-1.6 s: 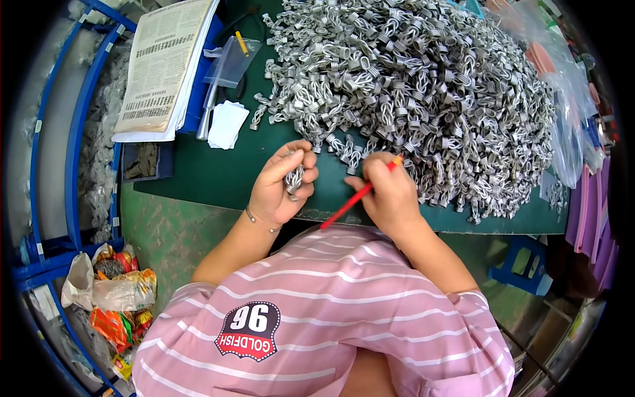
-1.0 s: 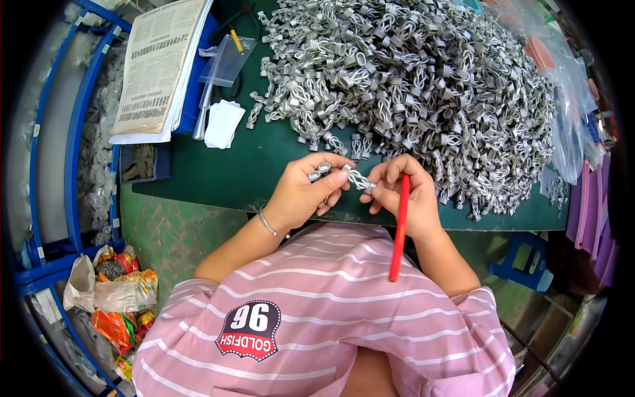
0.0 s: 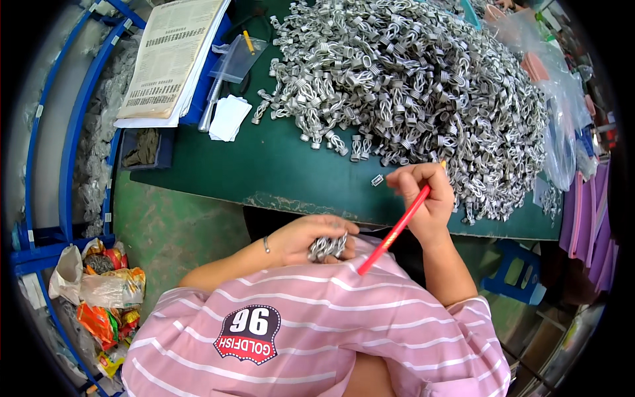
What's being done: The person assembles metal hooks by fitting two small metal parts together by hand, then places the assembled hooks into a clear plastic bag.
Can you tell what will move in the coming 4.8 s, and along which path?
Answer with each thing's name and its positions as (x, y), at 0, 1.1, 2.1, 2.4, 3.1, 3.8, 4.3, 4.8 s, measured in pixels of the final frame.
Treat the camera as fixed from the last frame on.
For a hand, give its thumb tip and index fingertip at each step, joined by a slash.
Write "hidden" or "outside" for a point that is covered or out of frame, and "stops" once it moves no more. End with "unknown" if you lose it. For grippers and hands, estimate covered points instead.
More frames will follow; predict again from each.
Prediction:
red pencil: (400, 224) (400, 234) (393, 217) (359, 188) (389, 218) (342, 179) (360, 210) (361, 214)
silver metal hook: hidden (358, 189) (326, 189) (306, 187) (325, 187) (283, 163) hidden hidden
silver metal hook: (366, 148) (366, 148) (366, 148) (360, 153) (372, 183) hidden hidden hidden
silver metal hook: hidden (335, 142) (335, 142) (335, 142) (335, 142) (334, 141) (331, 183) (346, 184)
left hand: (341, 222)/(354, 227) (335, 227)/(339, 213) (319, 165)/(337, 165) (309, 154)/(315, 157) (355, 193)/(355, 175) (299, 158)/(299, 153) (338, 192)/(340, 175) (337, 176)/(352, 172)
right hand: (399, 175)/(409, 180) (377, 188)/(394, 189) (378, 177)/(400, 178) (357, 162)/(366, 159) (372, 189)/(396, 180) (342, 158)/(354, 154) (349, 184)/(368, 177) (343, 197)/(375, 194)

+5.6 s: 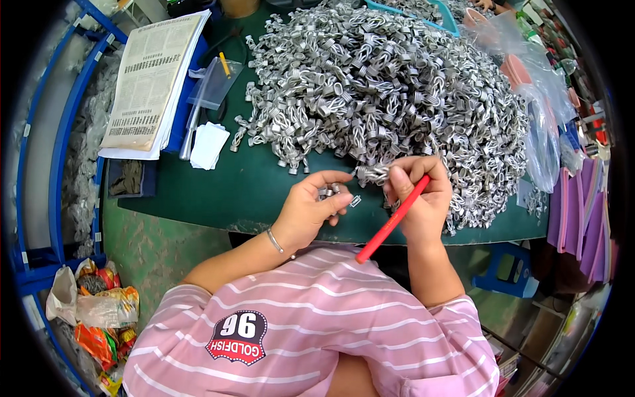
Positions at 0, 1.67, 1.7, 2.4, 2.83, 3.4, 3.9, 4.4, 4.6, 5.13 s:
red pencil: (395, 218) (419, 288) (432, 288) (564, 164) (395, 265) (397, 259) (485, 264) (458, 264) (447, 272) (400, 262)
small flat metal clip: (355, 200) (355, 200) (355, 200) (355, 200) (356, 202) (372, 222) (447, 227) (491, 229) stops
silver metal hook: (373, 175) (407, 254) (423, 252) hidden hidden hidden hidden hidden hidden hidden
silver metal hook: hidden hidden hidden hidden hidden hidden hidden hidden (427, 231) (359, 244)
left hand: (347, 195)/(347, 182) (342, 241)/(347, 239) (343, 235)/(348, 232) (330, 238)/(332, 224) (352, 219)/(353, 211) (350, 217)/(353, 214) (364, 179)/(368, 176) (369, 223)/(373, 221) (373, 246)/(382, 225) (352, 248)/(356, 232)
right hand: (395, 169)/(414, 178) (420, 252)/(439, 254) (434, 249)/(450, 252) (560, 164)/(562, 169) (396, 230)/(410, 233) (380, 226)/(388, 229) (480, 228)/(484, 232) (460, 227)/(469, 234) (427, 244)/(443, 241) (366, 245)/(380, 239)

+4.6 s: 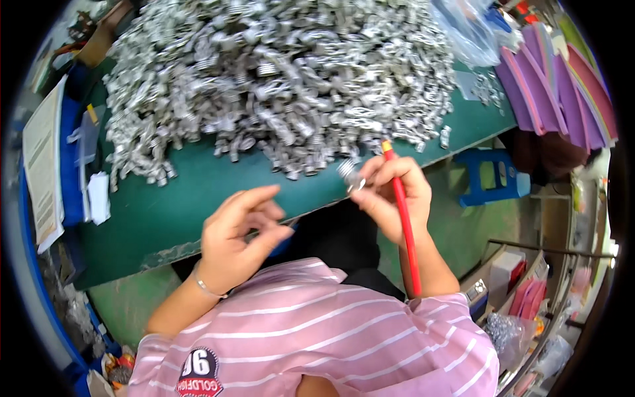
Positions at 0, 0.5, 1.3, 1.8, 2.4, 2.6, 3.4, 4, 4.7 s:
red pencil: (405, 218) (327, 232) (281, 232) (237, 197) (245, 178) (238, 186) (278, 185) (234, 204) (282, 219)
silver metal hook: (350, 176) (264, 230) hidden hidden hidden (154, 224) hidden hidden hidden
silver metal hook: hidden hidden hidden (181, 159) (178, 192) (177, 191) (164, 220) hidden hidden
silver metal hook: hidden hidden hidden hidden hidden hidden (205, 174) (177, 226) (189, 228)
left hand: (282, 225)/(278, 195) (258, 238)/(249, 218) (197, 198)/(204, 197) (195, 170)/(183, 169) (176, 203)/(176, 189) (178, 206)/(166, 191) (146, 192)/(162, 188) (170, 193)/(175, 196) (213, 222)/(202, 202)
right hand: (359, 192)/(380, 180) (277, 228)/(287, 214) (227, 209)/(242, 207) (190, 166)/(197, 164) (189, 174)/(191, 160) (190, 186)/(189, 169) (221, 157)/(226, 151) (214, 171)/(212, 165) (230, 206)/(236, 190)

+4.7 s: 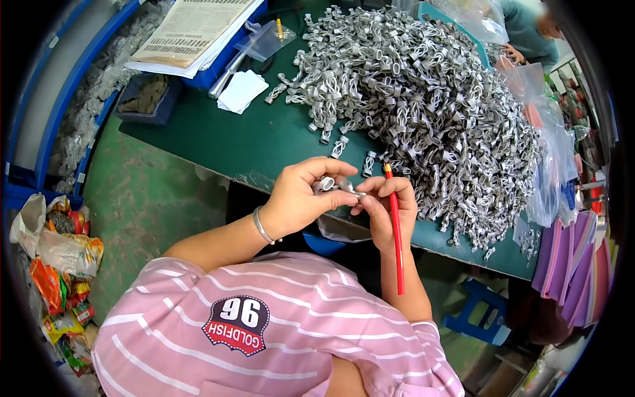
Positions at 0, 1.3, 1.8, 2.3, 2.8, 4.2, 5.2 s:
red pencil: (396, 229) (417, 224) (400, 238) (379, 216) (396, 207) (377, 213) (391, 213)
silver metal hook: (369, 163) (363, 180) (354, 198) (312, 177) (300, 174) hidden hidden
silver metal hook: (339, 147) (339, 147) (339, 147) (339, 147) (335, 168) hidden hidden
left hand: (349, 196)/(352, 176) (339, 250)/(345, 244) (342, 204)/(350, 189) (306, 167)/(320, 158) (325, 178)/(325, 161) (345, 105)/(330, 77) (338, 184)/(340, 171)
right hand: (365, 195)/(380, 189) (383, 180)/(394, 182) (364, 212)/(389, 199) (364, 171)/(372, 173) (359, 165)/(372, 167) (366, 169)/(378, 176) (366, 172)/(377, 173)

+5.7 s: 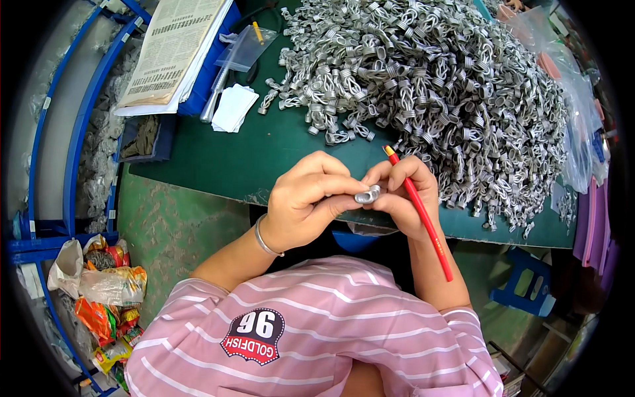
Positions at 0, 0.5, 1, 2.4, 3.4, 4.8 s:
red pencil: (422, 212) (421, 215) (423, 211) (393, 215) (364, 183) (417, 176)
silver metal hook: (367, 195) (368, 181) (341, 263) hidden hidden hidden
silver metal hook: hidden hidden hidden (320, 189) (301, 172) hidden
silver metal hook: hidden hidden hidden (336, 139) (325, 149) hidden
left hand: (357, 200)/(362, 184) (354, 195)/(356, 177) (355, 238)/(369, 244) (318, 164)/(334, 163) (327, 176)/(316, 148) (344, 162)/(342, 148)
right hand: (372, 197)/(393, 186) (371, 194)/(404, 173) (389, 169)/(404, 168) (356, 180)/(366, 180) (337, 153)/(349, 145) (378, 130)/(393, 125)

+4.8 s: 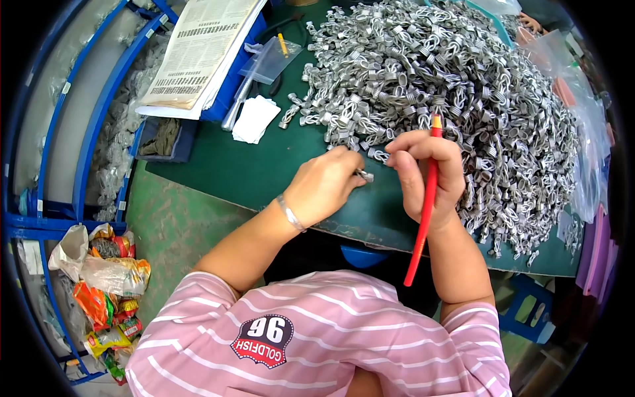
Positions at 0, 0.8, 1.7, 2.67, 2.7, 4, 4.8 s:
red pencil: (428, 202) (419, 198) (423, 196) (461, 202) (460, 203) (435, 229) (414, 236)
silver metal hook: (364, 176) (349, 177) hidden hidden hidden hidden hidden
silver metal hook: hidden hidden hidden (389, 157) (390, 158) (342, 208) hidden
left hand: (360, 182)/(358, 169) (347, 192)/(341, 173) (350, 193)/(348, 173) (379, 166)/(386, 150) (376, 166)/(381, 152) (342, 188)/(357, 183) (373, 259)/(377, 250)
right hand: (394, 156)/(409, 152) (367, 167)/(382, 159) (366, 178)/(387, 165) (435, 151)/(446, 150) (430, 151)/(442, 152) (390, 189)/(415, 188) (384, 196)/(403, 194)

